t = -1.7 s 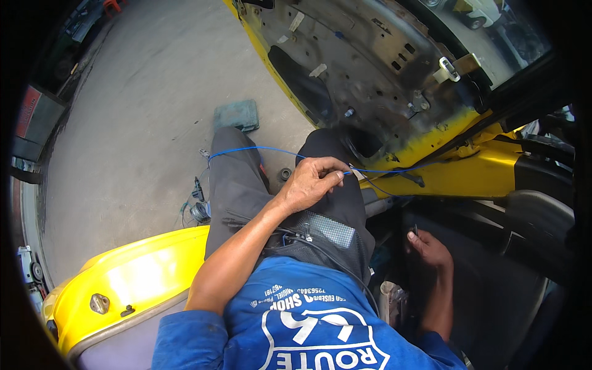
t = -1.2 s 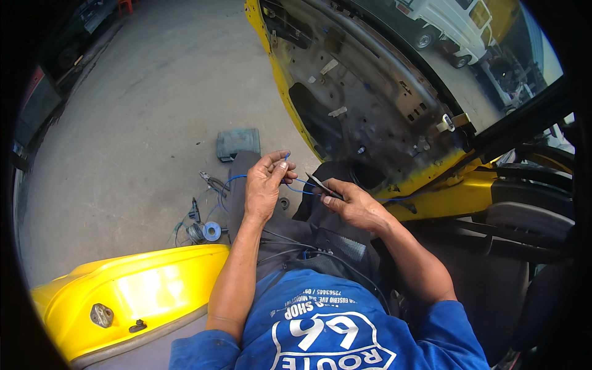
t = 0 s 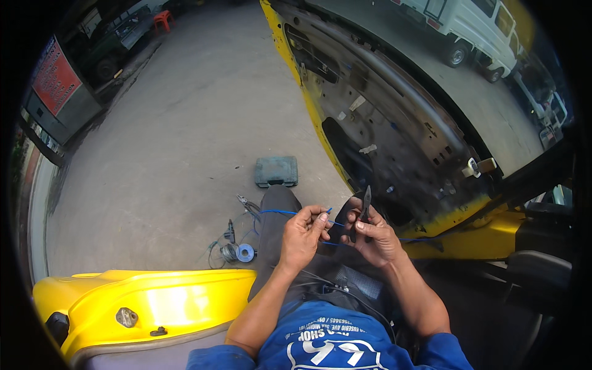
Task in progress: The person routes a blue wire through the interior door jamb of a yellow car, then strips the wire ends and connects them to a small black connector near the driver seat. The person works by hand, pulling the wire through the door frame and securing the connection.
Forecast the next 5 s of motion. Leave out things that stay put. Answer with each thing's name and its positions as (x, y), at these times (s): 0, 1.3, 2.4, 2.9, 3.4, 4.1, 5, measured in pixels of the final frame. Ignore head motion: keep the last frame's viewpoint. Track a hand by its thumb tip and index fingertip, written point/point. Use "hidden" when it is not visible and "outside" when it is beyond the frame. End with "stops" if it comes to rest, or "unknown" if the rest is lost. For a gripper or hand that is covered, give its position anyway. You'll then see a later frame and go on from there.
blue wire: (328, 215) (331, 215) (334, 218) (339, 220) (338, 220) (344, 223) (343, 218)
black needle-nose pliers: (364, 211) (335, 219) (328, 222) (333, 224) (331, 223) (340, 223) (333, 215)
left hand: (325, 215)/(327, 212) (331, 218)/(331, 215) (331, 224)/(329, 224) (336, 227)/(334, 223) (336, 224)/(335, 226) (341, 227)/(340, 226) (340, 222)/(337, 223)
right hand: (362, 217)/(351, 203) (342, 233)/(335, 213) (342, 240)/(342, 227) (342, 231)/(346, 228) (339, 239)/(339, 217) (351, 240)/(349, 228) (350, 239)/(349, 213)

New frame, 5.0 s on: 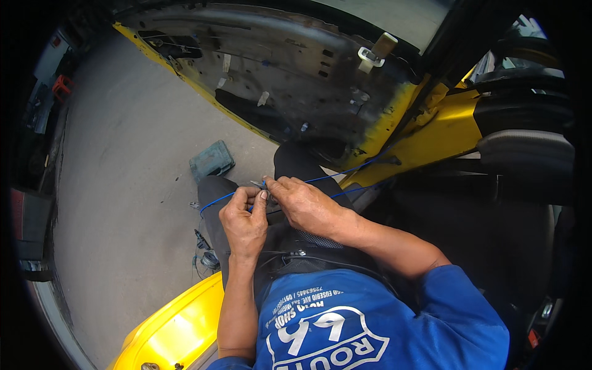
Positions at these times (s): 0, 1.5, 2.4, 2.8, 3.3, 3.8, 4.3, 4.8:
blue wire: (264, 186) (295, 225) (285, 224) (312, 203) (332, 202) (339, 204) (336, 208) (350, 182)
black needle-nose pliers: (262, 185) (309, 213) (280, 153) (331, 187) (370, 245) stops
left hand: (262, 191)/(261, 194) (292, 214)/(292, 220) (270, 196)/(283, 201) (306, 208)/(314, 207) (296, 219)/(293, 216) (305, 216)/(300, 215) (309, 223)/(308, 222) (390, 204)/(385, 200)
right hand: (283, 202)/(267, 178) (309, 232)/(303, 204) (288, 157)/(289, 152) (319, 197)/(326, 191) (373, 264)/(363, 255) (390, 246)/(391, 242) (368, 212)/(370, 207) (382, 211)/(379, 210)

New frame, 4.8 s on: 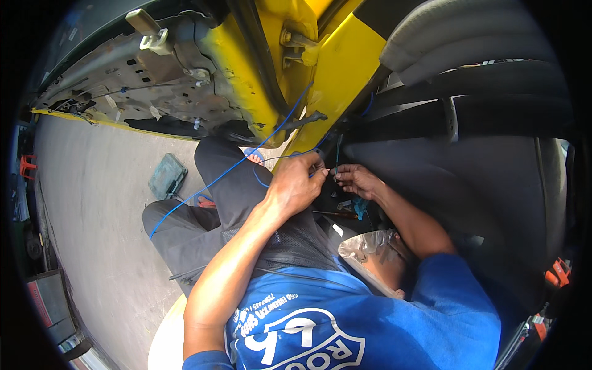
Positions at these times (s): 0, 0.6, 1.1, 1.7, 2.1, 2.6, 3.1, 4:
blue wire: (268, 161) (330, 163) (316, 153) (318, 158) (317, 160) (319, 161) (324, 162) (324, 162)
small black wire connector: (334, 172) (338, 164) (326, 153) (323, 158) (321, 159) (323, 160) (328, 160) (328, 158)
left hand: (324, 171)/(319, 167) (333, 154)/(331, 155) (313, 149)/(313, 149) (313, 158)/(317, 153) (312, 157)/(316, 154) (314, 163)/(315, 158) (317, 164)/(317, 159) (319, 161)/(322, 162)
right hand: (335, 173)/(332, 173) (342, 162)/(338, 162) (324, 156)/(322, 155) (323, 159)/(320, 158) (322, 160)/(320, 158) (324, 160)/(322, 161) (327, 161)/(325, 163) (330, 163)/(330, 159)

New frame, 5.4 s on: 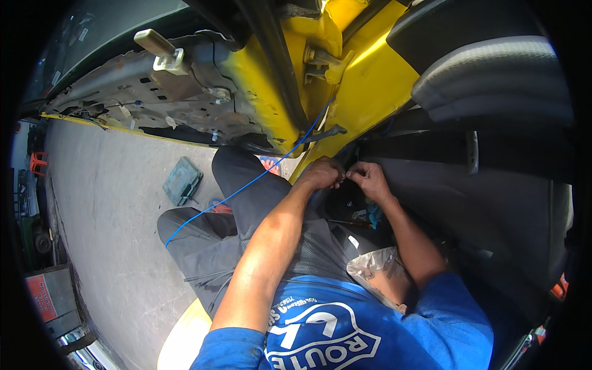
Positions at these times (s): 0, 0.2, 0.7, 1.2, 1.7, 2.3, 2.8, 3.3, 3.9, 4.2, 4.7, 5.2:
blue wire: (344, 176) (322, 194) (323, 215) (324, 208) (327, 218) (334, 219) (329, 214) (337, 208) (340, 210) (341, 211) (358, 198) hidden
left hand: (341, 177)/(343, 177) (338, 174)/(341, 175) (339, 177)/(341, 179) (340, 174)/(344, 169) (340, 176)/(341, 176) (339, 178)/(340, 177) (339, 166)/(340, 171) (344, 172)/(342, 172) (346, 174)/(344, 168) (344, 170)/(343, 165) (362, 168)/(357, 161) (247, 257)/(260, 254)
right hand: (349, 174)/(349, 174) (348, 175)/(348, 176) (351, 182)/(348, 176) (350, 175)/(347, 177) (351, 181)/(348, 174) (349, 178)/(349, 175) (351, 173)/(351, 171) (353, 170)/(352, 168) (351, 169)/(349, 174) (354, 168)/(352, 165) (362, 171)/(357, 169) (365, 175)/(363, 166)

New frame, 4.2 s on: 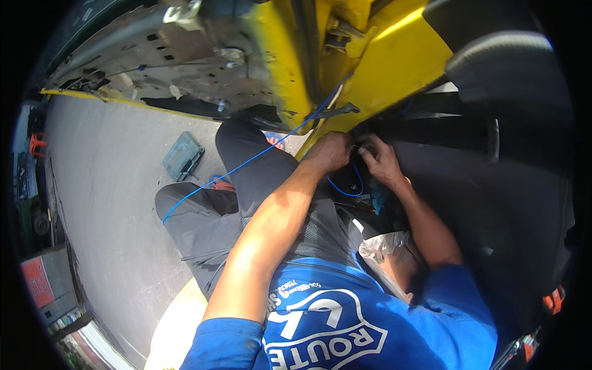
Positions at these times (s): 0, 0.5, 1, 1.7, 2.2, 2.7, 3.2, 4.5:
blue wire: (347, 193) (365, 181) hidden hidden (386, 157) (358, 159) (360, 173) hidden
black electrical tape roll: hidden (249, 173) (249, 173) (249, 173) (258, 176) (247, 190) (212, 237) (349, 164)
left hand: (353, 151)/(351, 146) (370, 151)/(366, 144) (250, 235)/(263, 233) (270, 184)/(267, 182) (271, 191)/(271, 187) (245, 191)/(241, 182) (215, 236)/(212, 211) (349, 170)/(347, 154)
right hand: (363, 149)/(361, 146) (370, 154)/(365, 152) (372, 158)/(371, 150) (374, 151)/(368, 141) (396, 164)/(397, 158) (375, 154)/(372, 143) (361, 148)/(355, 137) (361, 166)/(357, 157)

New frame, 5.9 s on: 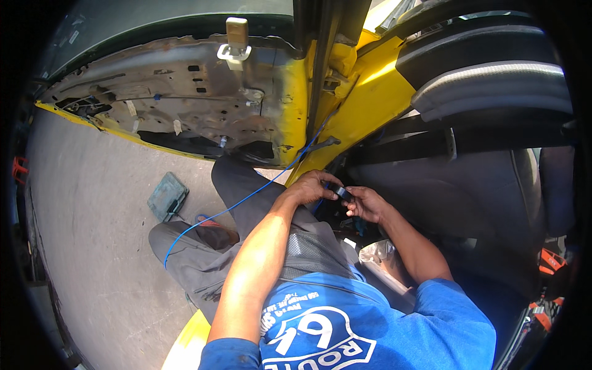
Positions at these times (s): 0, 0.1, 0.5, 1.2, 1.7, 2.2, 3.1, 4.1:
left hand: (334, 201)/(340, 185) (333, 200)/(338, 185) (333, 196)/(336, 182) (333, 194)/(335, 180) (333, 196)/(338, 183) (334, 199)/(338, 186) (330, 189)/(333, 177) (328, 189)/(327, 183)
right hand: (347, 187)/(339, 190) (347, 186)/(341, 186) (342, 199)/(339, 186) (339, 199)/(340, 192) (339, 200)/(340, 192) (339, 201)/(341, 194) (336, 197)/(342, 189) (329, 196)/(337, 186)

